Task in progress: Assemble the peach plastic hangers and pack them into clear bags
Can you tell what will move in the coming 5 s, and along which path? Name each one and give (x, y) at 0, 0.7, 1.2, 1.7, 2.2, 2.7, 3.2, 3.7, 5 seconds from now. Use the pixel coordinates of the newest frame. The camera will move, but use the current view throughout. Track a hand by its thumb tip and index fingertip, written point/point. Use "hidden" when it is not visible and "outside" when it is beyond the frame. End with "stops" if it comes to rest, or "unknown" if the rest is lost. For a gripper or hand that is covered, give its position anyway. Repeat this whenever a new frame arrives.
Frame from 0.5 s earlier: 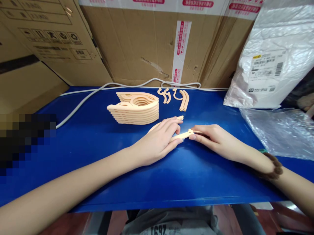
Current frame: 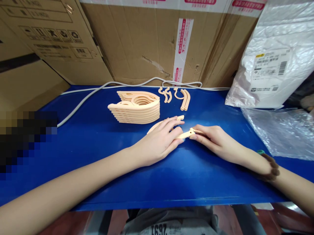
peach folding hanger: (178, 132) (178, 131) (178, 132) (179, 133) (180, 135) (177, 140) (178, 140) (178, 141) (179, 137)
small peach hanger clip: (198, 131) (198, 130) (199, 134) (200, 137) (201, 140) (203, 150) (202, 145) (196, 144) hidden
left hand: (183, 140)/(184, 135) (182, 138)/(183, 136) (182, 139)/(184, 137) (182, 140)/(182, 139) (182, 143)/(179, 143) (172, 138)/(182, 133) (178, 136)/(180, 123) (178, 136)/(179, 126) (166, 128)/(179, 124)
right hand: (192, 136)/(190, 139) (192, 135)/(192, 140) (192, 136)/(193, 134) (193, 138)/(191, 132) (192, 141)/(195, 142) (190, 163)/(203, 154) (188, 157)/(192, 146) (189, 163)/(187, 145) (201, 130)/(190, 127)

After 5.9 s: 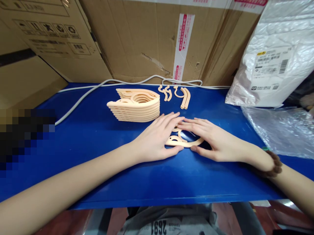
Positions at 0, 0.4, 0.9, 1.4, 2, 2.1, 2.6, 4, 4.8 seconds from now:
peach folding hanger: (182, 137) (182, 136) (187, 131) (170, 31) (139, 91) (138, 91) (136, 93) stops
left hand: (182, 147)/(186, 119) (185, 149)/(185, 119) (185, 143)/(190, 119) (168, 64)/(162, 9) (138, 103)/(138, 75) (136, 104)/(137, 77) (135, 103)/(135, 80) (123, 93)/(125, 85) (121, 90)/(123, 87)
right hand: (193, 149)/(178, 127) (195, 132)/(188, 115) (207, 112)/(199, 107) (197, 128)/(191, 124) (194, 130)/(187, 127) (193, 130)/(186, 128) (192, 133)/(182, 126) stops

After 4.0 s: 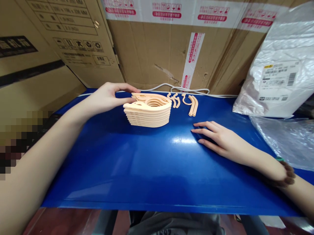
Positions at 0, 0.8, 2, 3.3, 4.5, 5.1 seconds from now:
left hand: (139, 101)/(140, 93) (137, 99)/(137, 95) (129, 113)/(129, 108) (138, 99)/(139, 94) (182, 136)/(190, 131) (189, 141)/(192, 130)
right hand: (201, 141)/(191, 133) (201, 141)/(191, 133) (200, 141)/(191, 133) (201, 141)/(190, 133) (203, 137)/(197, 126) (200, 128)/(195, 118)

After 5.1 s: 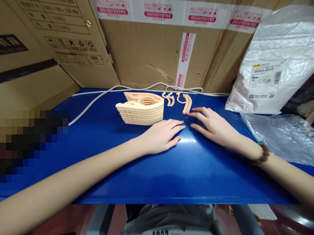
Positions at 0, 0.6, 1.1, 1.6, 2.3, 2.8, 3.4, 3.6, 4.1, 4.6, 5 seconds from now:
peach hanger hook: (180, 99) (184, 108) (188, 117) (189, 126) (189, 125) (190, 127) (192, 126) (202, 106) (196, 109) (215, 113) (201, 122)
curved peach hanger arm: (186, 103) (186, 103) (186, 103) (186, 103) (186, 103) (186, 103) (186, 103) (186, 103) (193, 136) (186, 134) (183, 136)
curved peach hanger arm: (190, 103) (190, 103) (190, 103) (190, 103) (190, 103) (190, 103) (190, 103) (190, 103) (190, 103) (190, 103) (201, 125)
small peach hanger clip: (172, 99) (171, 98) (185, 126) (182, 127) (182, 127) (182, 124) (176, 119) stops
small peach hanger clip: (167, 99) (167, 99) (167, 99) (166, 99) (171, 122) (174, 123) (169, 119) stops
left hand: (182, 137)/(185, 127) (181, 137)/(185, 127) (181, 136)/(181, 133) (181, 138)/(180, 136) (182, 139)/(180, 132) (189, 154)/(192, 143) (186, 141)/(185, 132) (192, 166)/(199, 139) (193, 172)/(199, 149) (188, 145)/(189, 137) (188, 147)/(180, 143)
right hand: (193, 125)/(188, 115) (166, 106)/(167, 97) (188, 134)/(182, 116) (171, 105)/(164, 103) (195, 123)/(188, 119) (190, 122)/(188, 120) (192, 121)/(189, 122) (200, 109)/(199, 110) (195, 114)/(195, 116) (208, 110)/(207, 117) (197, 122)/(204, 124)

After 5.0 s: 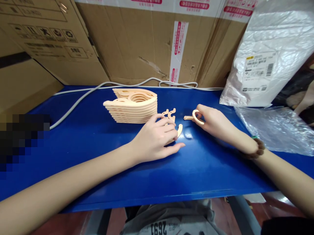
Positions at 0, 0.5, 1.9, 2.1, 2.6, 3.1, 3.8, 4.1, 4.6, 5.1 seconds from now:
peach hanger hook: (196, 117) (195, 115) (194, 107) (192, 108) (190, 111) (191, 112) (193, 109) (192, 110) stops
curved peach hanger arm: (179, 133) (174, 137) (171, 132) (173, 132) stops
left hand: (183, 143)/(175, 140) (177, 138)/(171, 138) (176, 132)/(174, 125) (177, 132)/(174, 126) (178, 133)/(175, 127) (179, 134)/(178, 126) (178, 132)/(176, 125) (178, 132)/(176, 127) (178, 134)/(176, 127) (177, 133)/(177, 125)
right hand: (192, 117)/(199, 119) (194, 113)/(192, 115) (191, 114)/(191, 103) (191, 115)/(189, 100) (189, 117)/(185, 103) (190, 119)/(186, 106) (192, 118)/(189, 101) (192, 117)/(189, 100) (191, 118)/(186, 102) (191, 119)/(187, 103)

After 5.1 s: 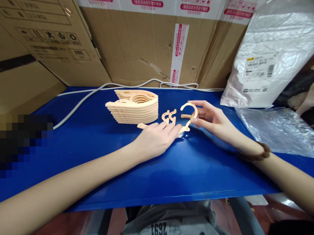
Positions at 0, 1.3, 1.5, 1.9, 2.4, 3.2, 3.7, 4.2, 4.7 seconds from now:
peach hanger hook: (191, 112) (174, 109) (176, 110) (178, 112) (177, 111) (176, 111) (176, 112) (177, 112) (177, 114)
curved peach hanger arm: (175, 134) (161, 137) stops
curved peach hanger arm: (200, 121) (193, 129) (191, 132) (192, 130) stops
left hand: (177, 134)/(178, 126) (178, 123)/(175, 126) (180, 125)/(178, 126) (179, 127)/(179, 128) (179, 127)/(178, 126) (181, 127)/(177, 125) (179, 128)/(177, 127) stops
right hand: (192, 120)/(187, 104) (190, 123)/(187, 126) (184, 130)/(187, 132) (184, 133)/(187, 134) (183, 135)/(180, 130) (183, 134)/(182, 130) stops

